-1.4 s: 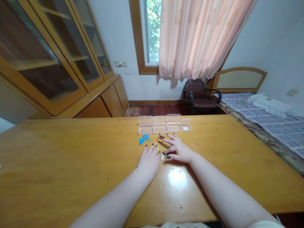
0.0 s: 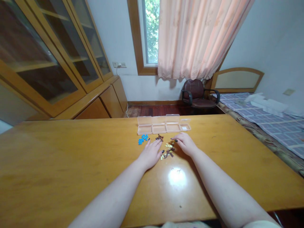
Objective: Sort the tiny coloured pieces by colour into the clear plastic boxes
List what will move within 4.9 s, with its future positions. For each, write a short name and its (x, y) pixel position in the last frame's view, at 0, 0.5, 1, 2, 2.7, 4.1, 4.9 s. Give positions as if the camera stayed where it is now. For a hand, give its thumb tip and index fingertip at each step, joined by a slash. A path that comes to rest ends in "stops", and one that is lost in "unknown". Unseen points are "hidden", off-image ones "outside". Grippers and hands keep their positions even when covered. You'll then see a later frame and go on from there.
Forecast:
right hand: (175, 140)/(171, 142) (171, 146)/(167, 146) (170, 147)/(167, 148) (172, 141)/(169, 141) (173, 140)/(171, 145) (170, 144)/(167, 142) (169, 148)/(165, 145)

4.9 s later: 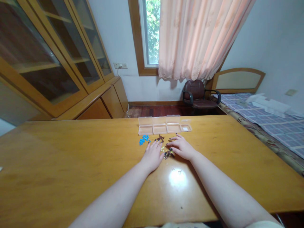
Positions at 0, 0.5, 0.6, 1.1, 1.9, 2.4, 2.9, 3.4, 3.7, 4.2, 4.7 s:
left hand: (164, 153)/(163, 144) (164, 153)/(163, 144) (164, 153)/(163, 144) (164, 153)/(162, 144) (163, 153)/(163, 143) (165, 156)/(169, 150) (166, 156)/(167, 148) (166, 155)/(166, 147) (163, 152)/(163, 143) (164, 153)/(164, 148) (164, 155)/(165, 149)
right hand: (170, 148)/(166, 146) (175, 139)/(175, 144) (175, 140)/(177, 146) (173, 144)/(173, 148) (171, 147)/(166, 142) (175, 140)/(175, 146) (174, 142)/(173, 147) (174, 142)/(174, 149) (172, 145)/(169, 146) (170, 147)/(170, 150) (171, 147)/(168, 147)

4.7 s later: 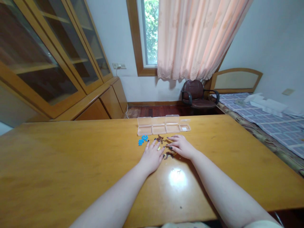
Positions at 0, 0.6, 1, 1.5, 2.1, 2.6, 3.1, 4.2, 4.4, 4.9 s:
small yellow pieces: (162, 150) (166, 153) (166, 153) (164, 152) (163, 152) (163, 151) (156, 149) (161, 153) stops
left hand: (163, 155)/(165, 149) (163, 154)/(164, 150) (170, 161)/(172, 149) (167, 154)/(166, 144) (173, 161)/(173, 149) (168, 153)/(166, 142) (176, 163)/(177, 150) (162, 160)/(162, 147) (163, 163)/(163, 149) (161, 165)/(160, 151)
right hand: (171, 147)/(167, 147) (173, 142)/(172, 143) (173, 141)/(170, 138) (174, 139)/(171, 139) (174, 139)/(171, 138) (175, 139)/(171, 138) (175, 138)/(170, 138) (171, 148)/(168, 148) (169, 152)/(166, 151) (169, 152)/(166, 150)

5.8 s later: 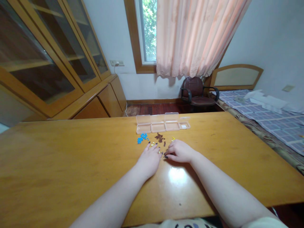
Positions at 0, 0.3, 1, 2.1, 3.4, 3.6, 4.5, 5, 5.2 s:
left hand: (160, 157)/(162, 157) (160, 156)/(164, 153) (159, 153)/(164, 153) (166, 158)/(170, 153) (162, 158)/(167, 160) (161, 157)/(167, 158) (157, 153)/(164, 149) (156, 150)/(159, 142) (156, 149)/(157, 142)
right hand: (167, 157)/(167, 157) (167, 152)/(166, 152) (169, 146)/(166, 143) (173, 145)/(168, 142) (171, 146)/(169, 147) (172, 146)/(169, 147) (169, 149)/(167, 149) (168, 150)/(165, 147) (167, 149)/(164, 142)

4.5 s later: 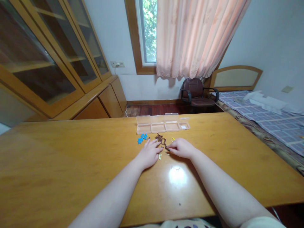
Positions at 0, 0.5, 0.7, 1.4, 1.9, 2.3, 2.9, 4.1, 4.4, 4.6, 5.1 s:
small yellow pieces: (161, 156) (161, 156) (161, 156) (161, 156) (161, 156) (161, 156) (161, 156) (161, 156) (166, 153) (168, 152) (177, 148)
left hand: (157, 154)/(164, 150) (156, 150)/(159, 143) (156, 150)/(157, 143) (165, 159)/(162, 147) (166, 157)/(165, 149) (160, 150)/(158, 144) (158, 148)/(155, 139) (157, 147)/(150, 138) (168, 162)/(159, 147) (171, 161)/(164, 146) (181, 155)/(175, 139)
right hand: (169, 150)/(167, 149) (167, 150)/(165, 147) (167, 149)/(164, 142) (166, 150)/(163, 140) (167, 155)/(162, 146) (166, 150)/(163, 140) (164, 153)/(162, 140) (179, 140)/(177, 136) (177, 143)/(174, 135) (175, 148)/(170, 140) (180, 140)/(176, 135)

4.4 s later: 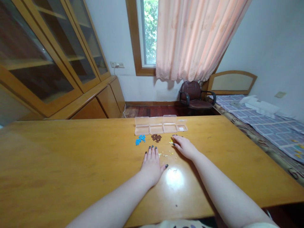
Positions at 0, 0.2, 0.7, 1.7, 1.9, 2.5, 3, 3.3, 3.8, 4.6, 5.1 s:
small yellow pieces: (163, 154) (165, 154) (174, 149) (178, 148) (181, 140) (176, 143) stops
left hand: (165, 164)/(157, 149) (169, 163)/(162, 148) (178, 157)/(173, 141) (179, 152)/(175, 140) (179, 145)/(178, 137) (174, 155)/(167, 142) (177, 154)/(170, 141) (174, 150)/(172, 140) (172, 149)/(169, 141) (160, 139)/(163, 135) (167, 147)/(169, 141)
right hand: (175, 144)/(171, 137) (172, 150)/(167, 141) (177, 142)/(173, 136) (181, 138)/(179, 135) (184, 137)/(181, 134) (180, 145)/(177, 137) (176, 147)/(175, 139) (176, 144)/(174, 137) (176, 146)/(174, 140) stops

